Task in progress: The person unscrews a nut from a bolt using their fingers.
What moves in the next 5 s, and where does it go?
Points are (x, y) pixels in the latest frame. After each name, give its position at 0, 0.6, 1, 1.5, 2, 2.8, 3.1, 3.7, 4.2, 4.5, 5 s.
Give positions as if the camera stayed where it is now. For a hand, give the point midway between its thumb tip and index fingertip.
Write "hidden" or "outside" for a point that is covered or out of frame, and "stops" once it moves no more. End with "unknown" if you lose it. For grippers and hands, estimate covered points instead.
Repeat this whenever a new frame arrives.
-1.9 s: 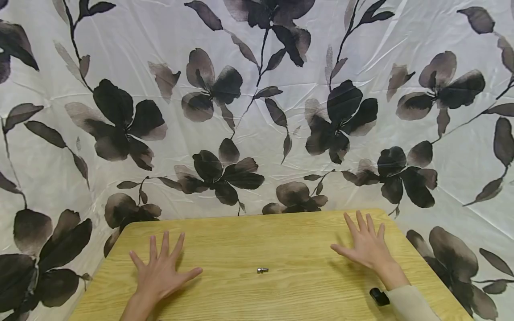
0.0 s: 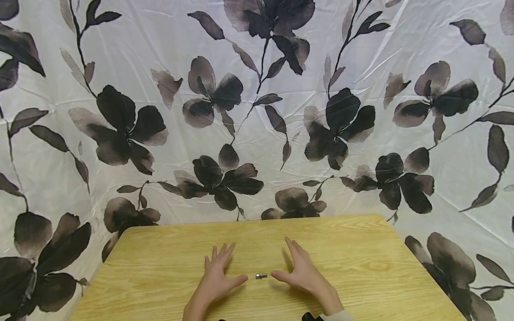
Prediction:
silver metal bolt: (261, 276) (261, 276) (261, 276) (261, 276) (261, 276) (261, 276) (261, 271) (260, 262) stops
small silver hex nut: (260, 276) (260, 276) (260, 276) (260, 276) (260, 276) (261, 276) (261, 271) (260, 262) stops
left hand: (235, 258) (245, 261) (250, 267) (251, 273) (252, 274) (252, 276) (254, 270) (251, 260) stops
right hand: (272, 251) (258, 261) (255, 265) (255, 271) (256, 274) (255, 274) (257, 268) (256, 260) (256, 254) (254, 256) (252, 258)

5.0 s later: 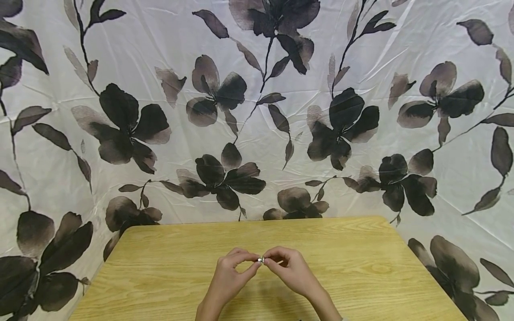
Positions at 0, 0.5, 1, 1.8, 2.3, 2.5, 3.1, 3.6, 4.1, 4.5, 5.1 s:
right hand: (255, 258) (255, 257) (257, 255) (256, 258) (258, 252) (257, 255) (257, 257) (259, 249) (257, 255) (256, 256) (259, 248)

